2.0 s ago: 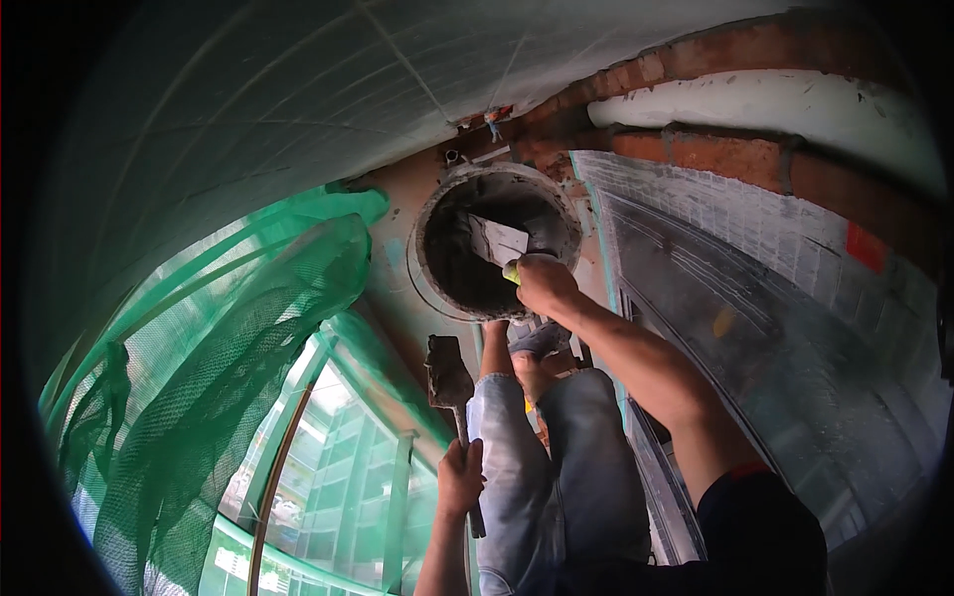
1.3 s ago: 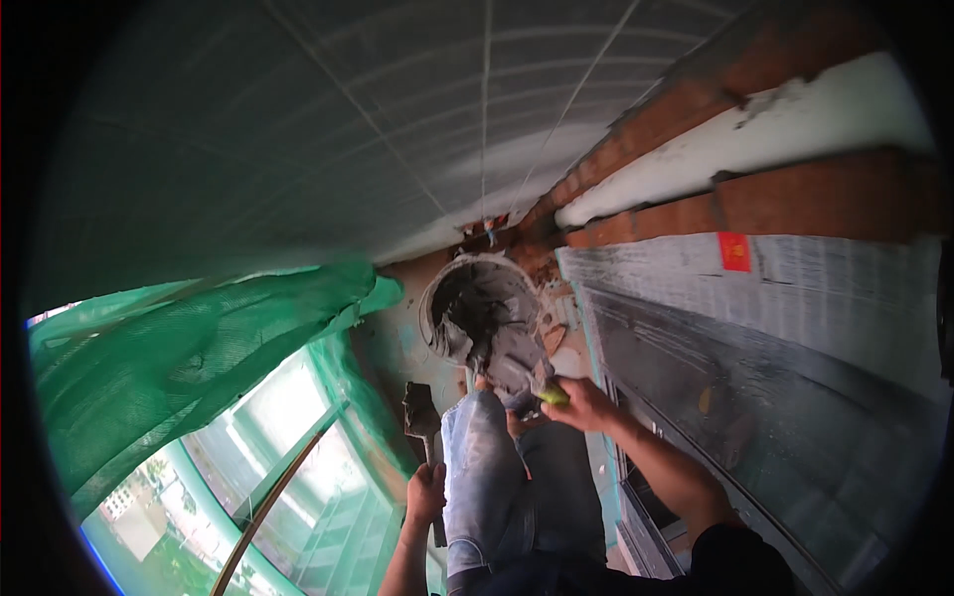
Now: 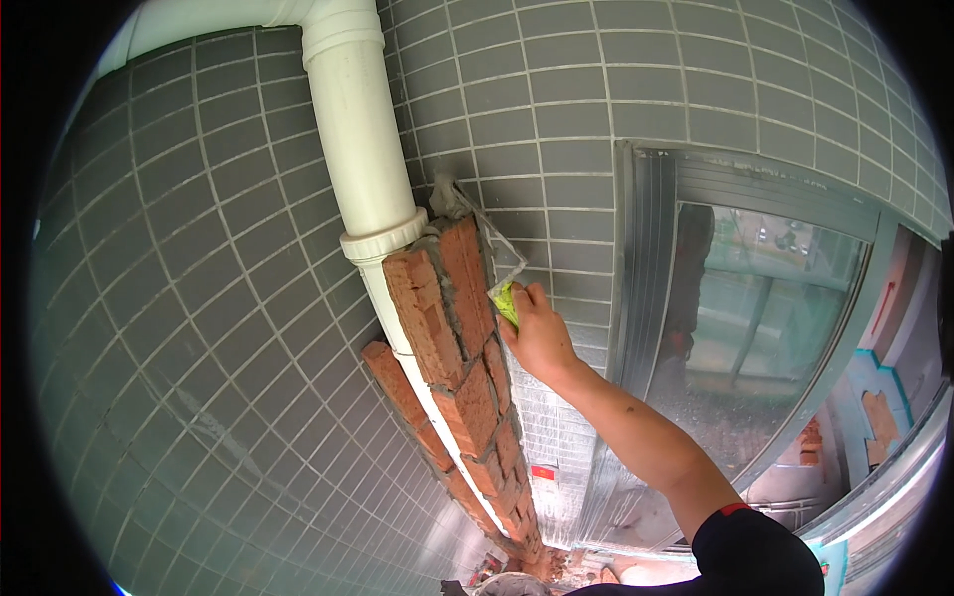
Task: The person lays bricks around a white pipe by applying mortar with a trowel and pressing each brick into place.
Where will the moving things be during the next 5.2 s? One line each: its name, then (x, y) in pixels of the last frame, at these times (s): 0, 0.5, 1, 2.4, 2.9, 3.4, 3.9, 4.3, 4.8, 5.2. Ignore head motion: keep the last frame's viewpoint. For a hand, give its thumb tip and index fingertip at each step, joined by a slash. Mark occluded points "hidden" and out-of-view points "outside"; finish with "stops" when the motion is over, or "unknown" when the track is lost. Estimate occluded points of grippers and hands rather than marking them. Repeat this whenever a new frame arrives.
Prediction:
plastering trowel with yellow-green handle: (493, 250) (515, 253) (534, 257) (554, 529) (529, 498) (503, 269) (493, 305) (537, 330) (558, 576) outside
narrow all-metal brick trowel: hidden hidden hidden (464, 513) (445, 539) (427, 565) (428, 566) (436, 561) (430, 577) (463, 584)
left hand: (488, 585)/(489, 591) (486, 583)/(485, 588) (486, 584)/(486, 589) (486, 571)/(479, 576) (479, 585)/(467, 590) outside outside outside outside outside
right hand: (507, 318)/(516, 287) (548, 331)/(550, 298) (575, 353)/(576, 315) (590, 553)/(579, 530) (577, 487)/(559, 467) (514, 401)/(514, 392) (540, 332)/(536, 363) (583, 380)/(577, 404) (561, 572)/(573, 580) outside

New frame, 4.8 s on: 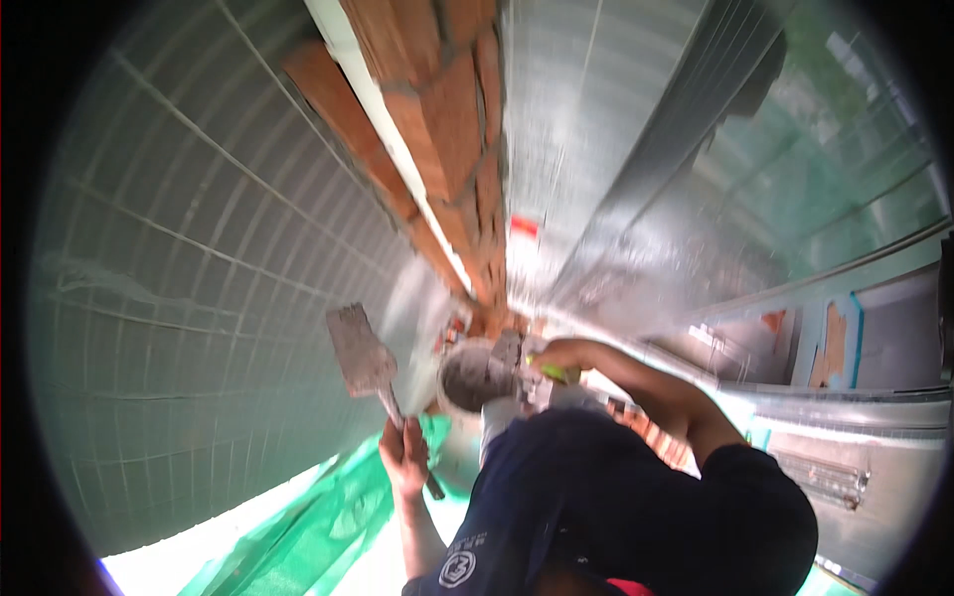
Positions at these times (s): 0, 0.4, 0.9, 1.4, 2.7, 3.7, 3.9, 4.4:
plastering trowel with yellow-green handle: (520, 358) (478, 376) stops
narrow all-metal brick trowel: (379, 383) (419, 382) (586, 363) (623, 463) (651, 418) (565, 380) (531, 398) (489, 400)
red clay brick: hidden hidden (658, 434) (658, 434) (631, 436) (539, 413) (504, 424) (484, 454)
left hand: (409, 418)/(415, 433) (423, 405)/(435, 425) (579, 387)/(574, 402) (568, 404)/(550, 408) (569, 415)/(564, 415) (536, 415)/(533, 418) (495, 435)/(508, 435) (467, 463)/(487, 451)
right hand: (530, 366)/(543, 378) (494, 407)/(502, 424) (563, 420)/(556, 415) (602, 468)/(592, 476) (641, 437)/(639, 441) (570, 408)/(570, 416) (564, 414)/(570, 424) (505, 405)/(513, 402)

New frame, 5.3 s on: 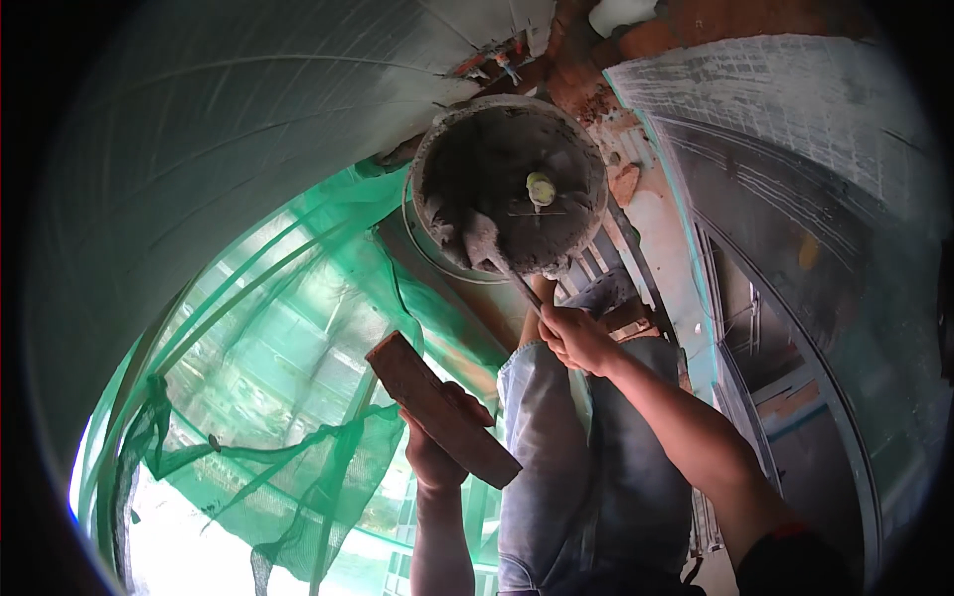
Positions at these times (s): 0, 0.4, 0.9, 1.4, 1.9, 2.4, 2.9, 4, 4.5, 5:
narrow all-metal brick trowel: (498, 261) (615, 368) (658, 584) hidden hidden hidden hidden hidden (542, 297) (503, 181)
red clay brick: (443, 410) (454, 524) hidden hidden hidden hidden hidden hidden outside (447, 526)
left hand: (397, 410)/(457, 391) (389, 472)/(472, 446) outside unknown
right hand: (548, 308)/(556, 341) (669, 459)/(682, 468) (745, 595)/(761, 559) unknown

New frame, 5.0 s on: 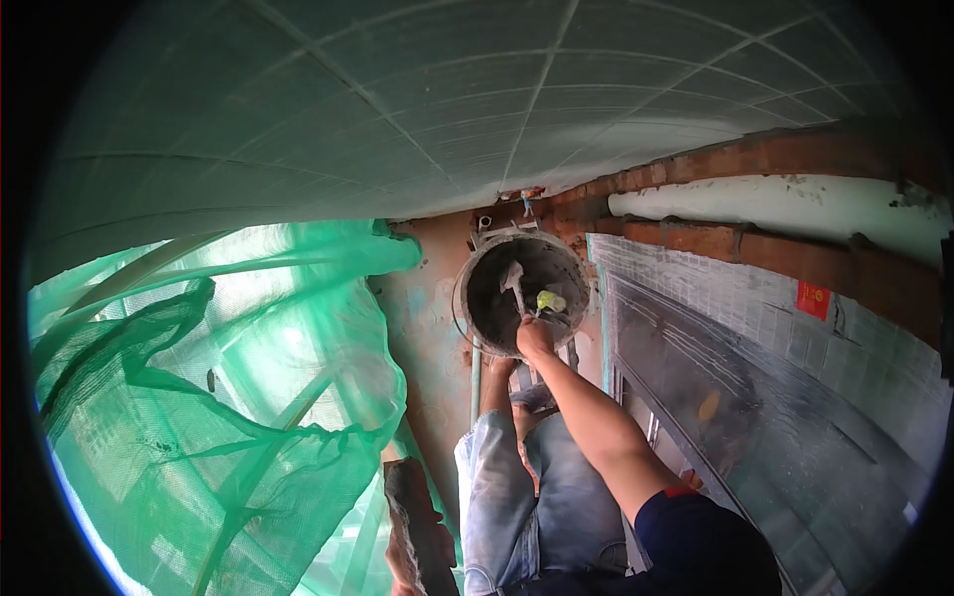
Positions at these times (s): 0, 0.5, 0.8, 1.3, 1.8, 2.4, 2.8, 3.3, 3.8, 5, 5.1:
narrow all-metal brick trowel: (516, 288) (511, 289) (554, 316) (705, 526) hidden hidden hidden hidden hidden hidden hidden
red clay brick: (419, 529) (434, 525) (457, 522) outside hidden hidden hidden hidden hidden hidden hidden
left hand: (396, 525)/(419, 513) (402, 509)/(450, 503) (412, 507)/(459, 497) outside unknown
right hand: (529, 312)/(525, 329) (546, 327)/(548, 343) (606, 371)/(603, 389) (729, 562)/(717, 569) unknown

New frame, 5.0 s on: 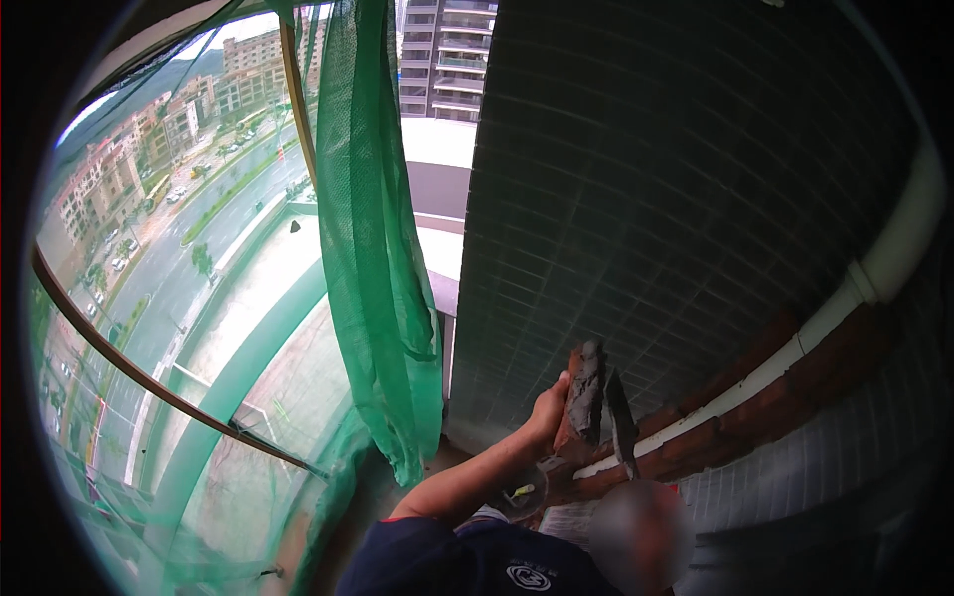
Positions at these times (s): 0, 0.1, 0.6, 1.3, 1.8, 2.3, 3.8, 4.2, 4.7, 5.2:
narrow all-metal brick trowel: (625, 440) (614, 437) (638, 417) (632, 426) (610, 428) (635, 425) (680, 430) (632, 441) (704, 426) (741, 402)
red clay brick: (581, 399) (587, 412) (583, 431) (603, 432) (582, 395) (590, 394) (577, 420) (599, 426) (609, 434) (628, 452)
left hand: (565, 370)/(592, 384) (570, 376)/(598, 390) (575, 398)/(600, 416) (592, 398)/(616, 417) (567, 362)/(590, 379) (577, 363)/(602, 382) (575, 382)/(595, 417) (599, 390)/(622, 416) (623, 425)/(640, 421) (624, 443)/(649, 471)
right hand: (637, 511)/(646, 499) (628, 506)/(637, 495) (640, 483)/(646, 477) (619, 488)/(620, 483) (616, 506)/(623, 496) (639, 495)/(629, 511) (689, 490)/(671, 518) (628, 494)/(608, 521) (686, 482)/(658, 479) (694, 495)/(688, 501)

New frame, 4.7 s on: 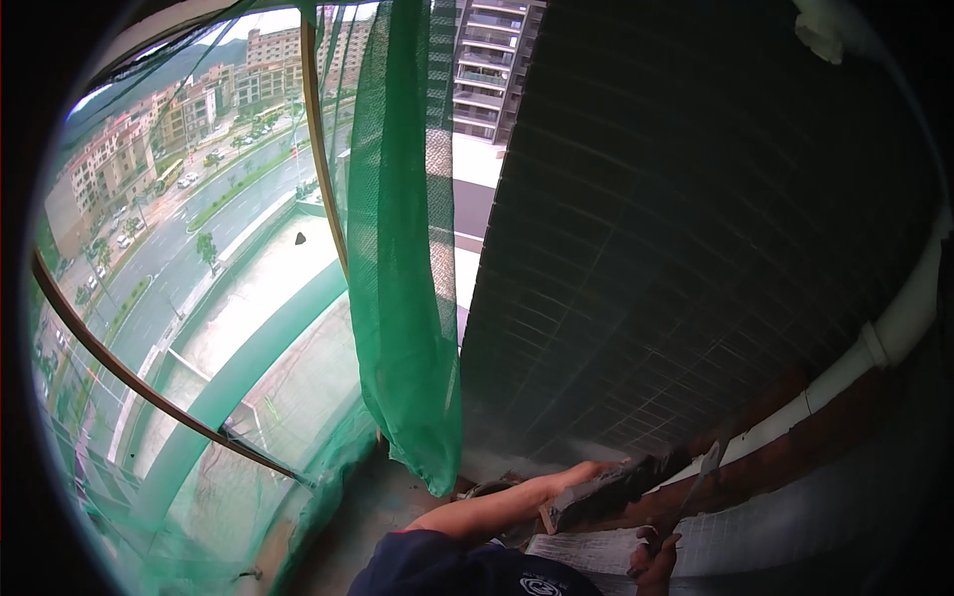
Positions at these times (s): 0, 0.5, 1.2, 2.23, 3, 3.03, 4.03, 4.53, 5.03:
narrow all-metal brick trowel: (702, 477) (741, 457) hidden hidden outside outside outside outside (824, 519)
red clay brick: (611, 490) (629, 510) (652, 506) (720, 496) (918, 329) (925, 327) (927, 344) (924, 350) (922, 350)
left hand: (626, 483)/(642, 478) (626, 502)/(648, 530) (635, 516)/(656, 536) (711, 520)/(722, 500) (914, 354)/(910, 323) (926, 346)/(920, 317) (931, 347)/(920, 345) (925, 352)/(914, 351) (921, 356)/(913, 347)
right hand: (680, 531)/(652, 525) (688, 545)/(681, 550) (701, 535)/(698, 541) (714, 566)/(694, 557) outside outside outside outside (762, 594)/(774, 574)

